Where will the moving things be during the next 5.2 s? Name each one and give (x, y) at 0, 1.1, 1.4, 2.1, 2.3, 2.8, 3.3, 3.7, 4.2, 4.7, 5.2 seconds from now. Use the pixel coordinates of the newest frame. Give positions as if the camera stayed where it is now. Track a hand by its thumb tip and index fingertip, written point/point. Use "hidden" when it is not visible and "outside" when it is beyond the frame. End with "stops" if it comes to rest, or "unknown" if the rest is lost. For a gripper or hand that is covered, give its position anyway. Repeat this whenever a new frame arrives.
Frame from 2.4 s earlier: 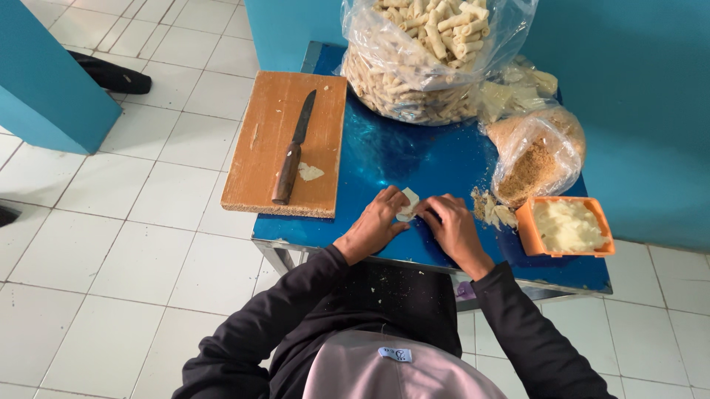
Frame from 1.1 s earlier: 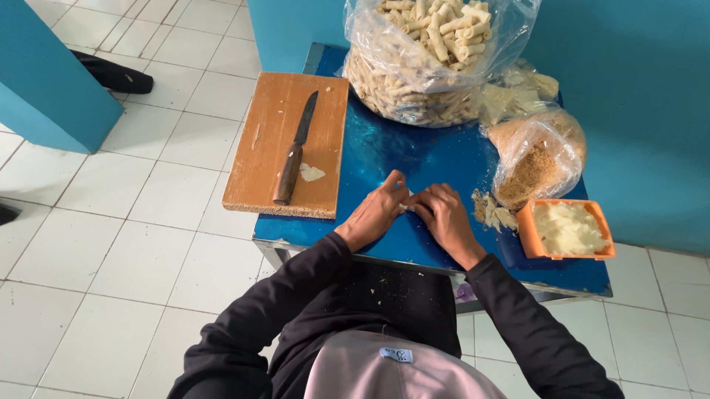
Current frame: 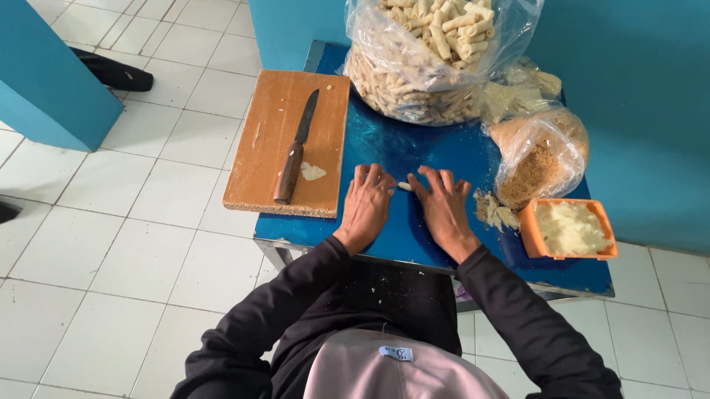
stack of pastry wrappers: hidden hidden hidden hidden hidden (524, 87) (539, 84) (524, 90) (469, 141) (416, 178) (418, 189)
clear plastic bag of wrappers: (521, 91) (521, 91) (521, 91) (530, 90) (530, 91) (536, 96) (547, 92) (539, 99) (539, 92) (520, 91) (520, 92)
left hand: (390, 192)/(392, 183) (399, 198)/(391, 202) (394, 199)/(391, 200) (416, 201)/(411, 155) (410, 208)/(407, 168) (410, 210)/(407, 173) (410, 209)/(407, 173) (411, 208)/(411, 176) (438, 194)/(430, 168) (412, 181)/(415, 171) (402, 183)/(410, 176)
right hand: (426, 193)/(408, 177) (542, 142)/(536, 143) (485, 127)/(468, 116) (523, 101)/(512, 80) (510, 113)/(512, 83) (522, 101)/(523, 78) (550, 70)/(549, 65) (535, 86)/(526, 76) (491, 137)/(476, 120) (515, 110)/(536, 72) (441, 170)/(440, 161)

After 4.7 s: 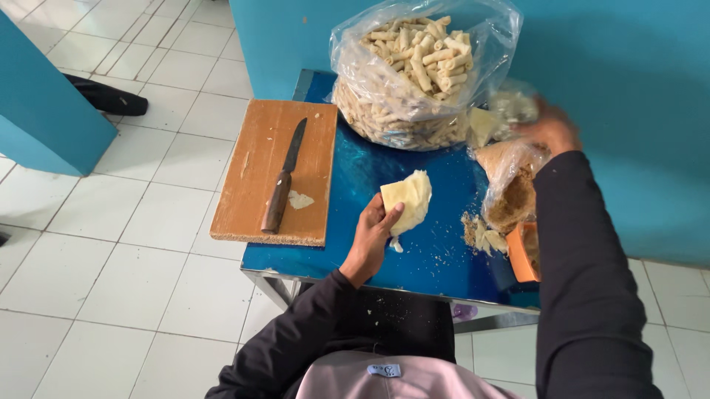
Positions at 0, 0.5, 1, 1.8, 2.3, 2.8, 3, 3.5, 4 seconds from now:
stack of pastry wrappers: (406, 201) (408, 211) (395, 216) (392, 225) (406, 241) (422, 220) (411, 217) (410, 219) (406, 227)
left hand: (401, 204)/(405, 193) (392, 206)/(400, 198) (405, 233)/(402, 209) (397, 232)/(395, 223) (378, 237)/(371, 210) (409, 221)/(418, 212) (404, 223)/(409, 215) (407, 230)/(405, 226) (404, 228)/(401, 227)
right hand: (501, 131)/(519, 95) (430, 193)/(429, 184) (410, 230)/(412, 222) (404, 234)/(407, 238) (405, 240)/(409, 220) (429, 221)/(432, 192) (415, 228)/(424, 214) (413, 228)/(419, 221) (418, 223)/(420, 222)

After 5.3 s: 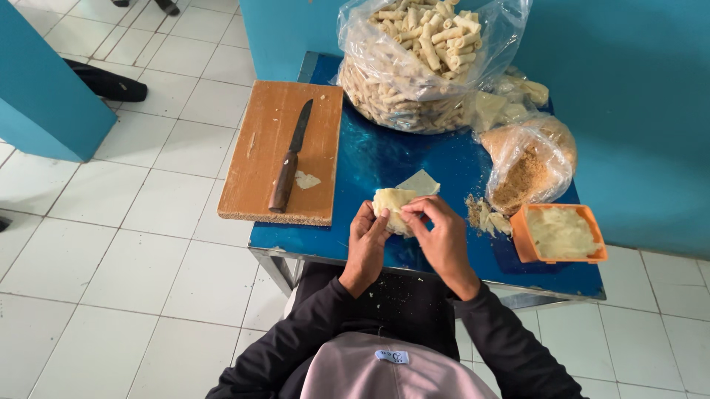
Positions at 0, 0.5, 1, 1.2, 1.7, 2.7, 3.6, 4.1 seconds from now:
stack of pastry wrappers: (394, 208) (393, 212) (391, 214) (391, 214) (395, 217) (376, 212) (387, 215) (391, 221)
thin pastry wrapper sheet: hidden (408, 213) (409, 209) (409, 208) (409, 216) (418, 186) stops
left hand: (384, 209)/(387, 208) (401, 213)/(392, 206) (396, 212)/(396, 204) (411, 219)/(400, 209) (402, 213)/(395, 217) (363, 206)/(361, 212) (376, 207)/(381, 212) (384, 219)/(392, 212)
right hand: (402, 213)/(407, 207) (415, 214)/(410, 213) (423, 213)/(417, 213) (420, 217)/(416, 214) (421, 214)/(416, 217) (426, 188)/(421, 185) (411, 212)/(412, 194) (426, 206)/(419, 206)

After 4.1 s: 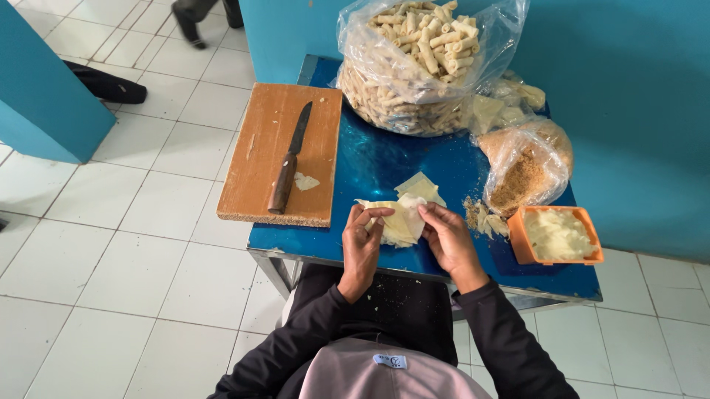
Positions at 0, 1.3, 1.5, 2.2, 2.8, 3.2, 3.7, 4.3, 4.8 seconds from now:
stack of pastry wrappers: (389, 223) (389, 223) (389, 225) (376, 216) (381, 217) (388, 221) (387, 229) stops
thin pastry wrapper sheet: (413, 212) (422, 193) (422, 193) hidden hidden hidden hidden hidden hidden
thin pastry wrapper sheet: hidden (396, 209) (408, 211) (421, 199) stops
thin pastry wrapper sheet: hidden hidden hidden hidden hidden hidden (400, 226) (401, 226) (430, 225)
left hand: (382, 221)/(391, 214) (390, 218)/(378, 203) (387, 217)/(377, 204) (368, 214)/(359, 197) (376, 219)/(371, 197) (389, 224)/(387, 198) (399, 224)/(393, 203) (399, 225)/(391, 206) (383, 216)/(379, 212)
right hand: (424, 208)/(417, 208) (402, 218)/(403, 213) (421, 208)/(418, 207) (420, 216)/(419, 212) (415, 221)/(417, 210) (400, 224)/(400, 221) (415, 222)/(409, 226) (398, 238)/(404, 218) (449, 219)/(440, 215)

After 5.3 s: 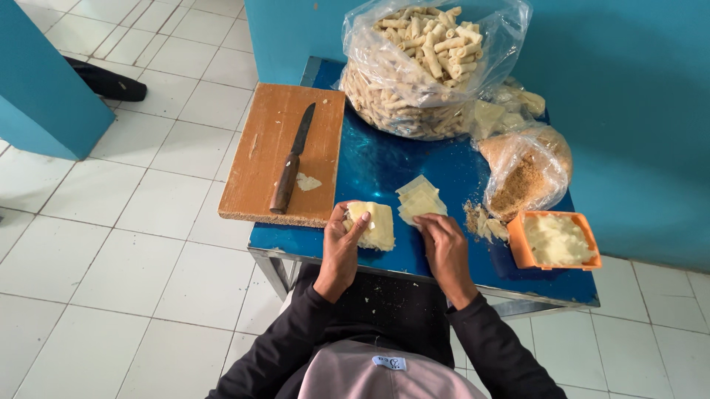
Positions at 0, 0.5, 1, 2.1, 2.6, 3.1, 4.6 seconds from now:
stack of pastry wrappers: (372, 225) (383, 231) (385, 236) (389, 239) (372, 229) (375, 230) (376, 234)
thin pastry wrapper sheet: hidden hidden (407, 230) (427, 231) (430, 211) (421, 225) hidden
left hand: (366, 214)/(364, 208) (386, 222)/(381, 215) (394, 232)/(389, 214) (394, 230)/(389, 221) (370, 219)/(365, 213) (368, 217)/(371, 215) (372, 218)/(365, 215)
right hand: (421, 228)/(417, 219) (391, 248)/(401, 227) (420, 227)/(414, 225) (444, 224)/(431, 211) (437, 218)/(436, 215) (418, 245)/(417, 230) (449, 226)/(446, 224)

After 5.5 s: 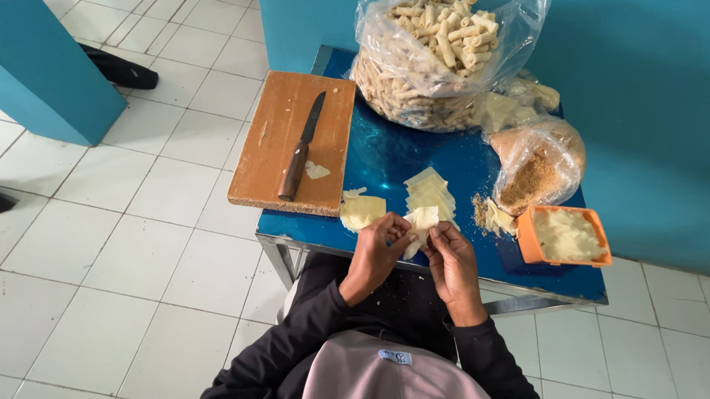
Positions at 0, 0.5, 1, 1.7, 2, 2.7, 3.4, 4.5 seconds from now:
thin pastry wrapper sheet: (422, 225) (454, 228) (430, 226) (434, 233) stops
torn pastry strip: hidden (393, 201) (395, 199) (490, 254) (490, 255) (490, 255) (490, 255) hidden
left hand: (416, 236)/(406, 232) (387, 211)/(384, 212) (395, 208)/(382, 204) (481, 256)/(485, 228) (426, 255)/(432, 235) (404, 253)/(409, 231) (406, 251)/(411, 227) (425, 260)/(418, 231)
right hand: (435, 230)/(432, 228) (474, 226)/(472, 220) (427, 249)/(422, 240) (516, 254)/(553, 229) (515, 248)/(537, 232) (515, 253)/(547, 238) (518, 255)/(551, 254) (463, 236)/(440, 209)

